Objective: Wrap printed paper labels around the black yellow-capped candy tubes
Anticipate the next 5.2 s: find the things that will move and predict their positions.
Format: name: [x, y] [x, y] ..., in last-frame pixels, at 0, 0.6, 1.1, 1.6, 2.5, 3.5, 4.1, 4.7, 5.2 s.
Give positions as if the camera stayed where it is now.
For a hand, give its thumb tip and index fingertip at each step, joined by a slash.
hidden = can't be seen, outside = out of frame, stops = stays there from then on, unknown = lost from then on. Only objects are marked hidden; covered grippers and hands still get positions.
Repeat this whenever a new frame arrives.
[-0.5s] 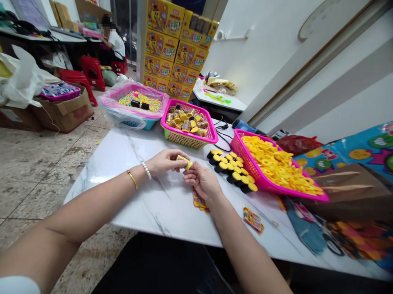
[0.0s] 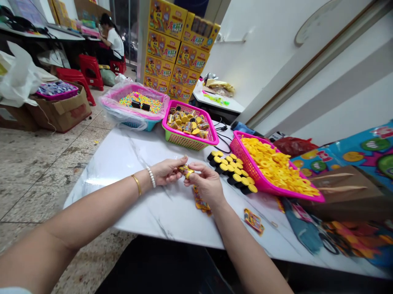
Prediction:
left hand: [191, 155]/[186, 171] [194, 161]/[186, 173] [192, 157]/[184, 168] [195, 161]/[187, 167] [188, 163]/[186, 170] [188, 159]/[182, 163] [187, 162]/[182, 164] [188, 151]/[185, 162] [194, 163]/[188, 165]
right hand: [189, 175]/[190, 167] [186, 173]/[192, 169] [185, 173]/[189, 164] [194, 164]/[190, 167] [213, 139]/[215, 132] [184, 164]/[185, 168] [187, 167]/[189, 178] [198, 159]/[198, 171] [194, 160]/[193, 171]

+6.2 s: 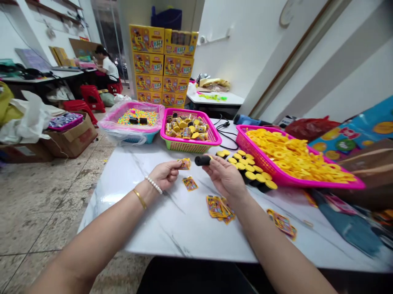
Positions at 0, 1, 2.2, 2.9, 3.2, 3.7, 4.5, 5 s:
black yellow-capped candy tube: [203, 161] [197, 170] [191, 173] [194, 169] [192, 176] [197, 131] hidden hidden
yellow printed paper label: [185, 164] [187, 170] [188, 173] [192, 168] [190, 176] [197, 130] hidden hidden
left hand: [181, 164]/[183, 163] [188, 166]/[188, 168] [192, 171]/[188, 172] [194, 168]/[193, 168] [193, 167]/[193, 177] [190, 166]/[189, 172] [187, 176]/[190, 178] [189, 183]/[189, 185]
right hand: [210, 160]/[206, 156] [197, 170]/[203, 166] [195, 178]/[194, 171] [196, 172]/[197, 168] [194, 182]/[193, 171] [197, 144]/[199, 128] [229, 169]/[232, 165] [204, 174]/[205, 170]

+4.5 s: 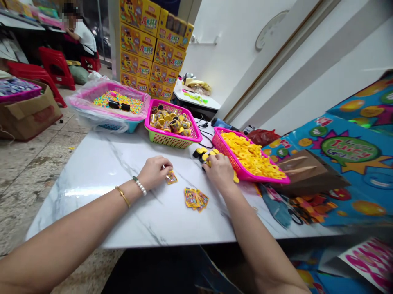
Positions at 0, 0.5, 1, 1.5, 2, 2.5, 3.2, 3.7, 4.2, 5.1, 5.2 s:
black yellow-capped candy tube: hidden [186, 167] [194, 164] [204, 159] [204, 159] [184, 167] [188, 156] [181, 162] [181, 164] [182, 160] [181, 161]
yellow printed paper label: [171, 177] [173, 176] [175, 163] [181, 165] [181, 164] [169, 161] [167, 159] [169, 160] [170, 160] [176, 159] [176, 160]
left hand: [169, 167]/[172, 170] [170, 174]/[170, 176] [172, 159]/[169, 153] [172, 152]/[172, 160] [176, 156]/[174, 160] [173, 158]/[171, 161] [165, 158]/[169, 157] [166, 157]/[169, 157] [167, 157]/[169, 159] [169, 155]/[170, 157] [176, 157]/[173, 156]
right hand: [205, 163]/[208, 160] [185, 167]/[185, 163] [177, 160]/[180, 170] [184, 158]/[185, 171] [187, 157]/[189, 172] [186, 160]/[185, 156] [189, 159]/[187, 153] [180, 161]/[185, 160] [178, 166]/[182, 162] [181, 162]/[187, 159] [180, 163]/[185, 159]

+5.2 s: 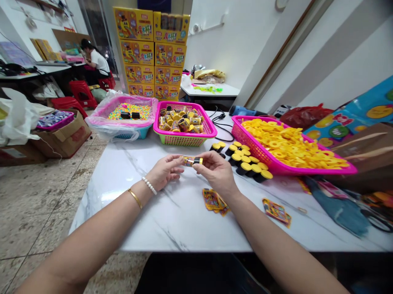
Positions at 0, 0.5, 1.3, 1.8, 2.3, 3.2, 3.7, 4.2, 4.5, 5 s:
black yellow-capped candy tube: [193, 162] [183, 167] [186, 168] [183, 166] [183, 167] [187, 173] [187, 172] [190, 129] [191, 142] [193, 163]
yellow printed paper label: [188, 162] [181, 165] [184, 167] [181, 165] [181, 165] [185, 172] [185, 172] [189, 128] [190, 141] [192, 162]
left hand: [187, 159]/[185, 158] [192, 168]/[189, 167] [188, 161]/[184, 171] [191, 170]/[188, 163] [192, 168]/[190, 168] [189, 164]/[186, 171] [187, 158]/[186, 170] [186, 160]/[182, 168] [190, 172]/[187, 176] [193, 176]/[189, 181]
right hand: [192, 165]/[198, 160] [189, 171]/[187, 166] [186, 173]/[186, 161] [188, 165]/[188, 172] [187, 166]/[189, 173] [188, 175]/[187, 166] [189, 171]/[190, 167] [196, 129]/[199, 125] [214, 166]/[214, 166] [205, 189]/[204, 183]

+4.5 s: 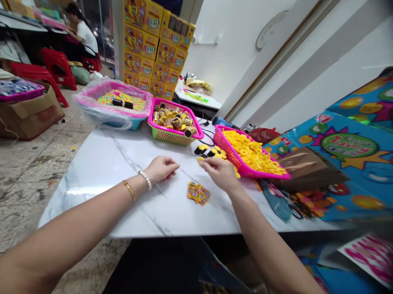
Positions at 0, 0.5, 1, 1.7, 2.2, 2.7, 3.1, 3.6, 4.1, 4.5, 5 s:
black yellow-capped candy tube: [185, 138] [182, 157] [178, 132] [164, 110] hidden hidden hidden hidden hidden hidden hidden
black yellow-capped candy tube: [201, 159] [201, 159] [201, 159] [201, 159] [203, 159] [188, 164] [187, 162] [187, 162] hidden hidden hidden
yellow printed paper label: [184, 137] [182, 156] [177, 132] [164, 110] hidden hidden hidden hidden hidden hidden hidden
yellow printed paper label: hidden hidden hidden hidden hidden hidden [190, 188] [188, 172] [192, 158] [190, 160] [195, 162]
left hand: [179, 165]/[176, 168] [181, 169]/[177, 173] [183, 176]/[182, 179] [182, 178]/[181, 180] [182, 178]/[179, 182] [188, 177]/[188, 176] [193, 185]/[191, 179] [190, 171]/[185, 170] [189, 154]/[181, 160] [193, 161]/[183, 166] [192, 156]/[189, 164]
right hand: [200, 162]/[200, 163] [191, 181]/[190, 177] [178, 137]/[172, 130] [165, 105]/[169, 104] [197, 158]/[202, 155] [189, 156]/[186, 162] [195, 151]/[194, 151] [201, 153]/[197, 157] [196, 157]/[194, 170] [192, 160]/[189, 168] [199, 157]/[194, 170]

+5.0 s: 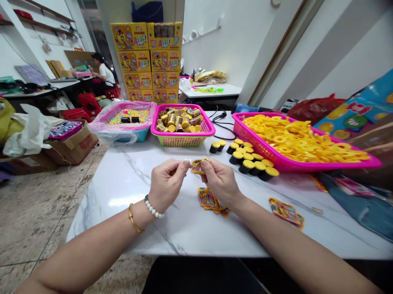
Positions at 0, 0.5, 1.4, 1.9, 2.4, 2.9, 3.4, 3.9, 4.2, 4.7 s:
black yellow-capped candy tube: hidden hidden [203, 165] [195, 159] [196, 163] [187, 166] [186, 164] [188, 168] [187, 172] [185, 168]
yellow printed paper label: [198, 167] [190, 165] [182, 163] [183, 160] [185, 163] [178, 165] [182, 162] [185, 166] [184, 171] [182, 168]
left hand: [189, 162]/[192, 169] [188, 162]/[186, 163] [178, 160]/[181, 161] [178, 160]/[180, 159] [180, 159]/[181, 161] [187, 165]/[184, 165] [190, 170]/[188, 162] [194, 172]/[193, 164] [187, 162]/[185, 171] [187, 164]/[185, 167]
right hand: [202, 160]/[202, 175] [193, 169]/[194, 171] [201, 168]/[205, 162] [195, 163]/[198, 155] [193, 168]/[199, 161] [189, 171]/[190, 161] [187, 170]/[188, 164] [192, 157]/[191, 173] [187, 177]/[184, 164] [187, 174]/[189, 167]

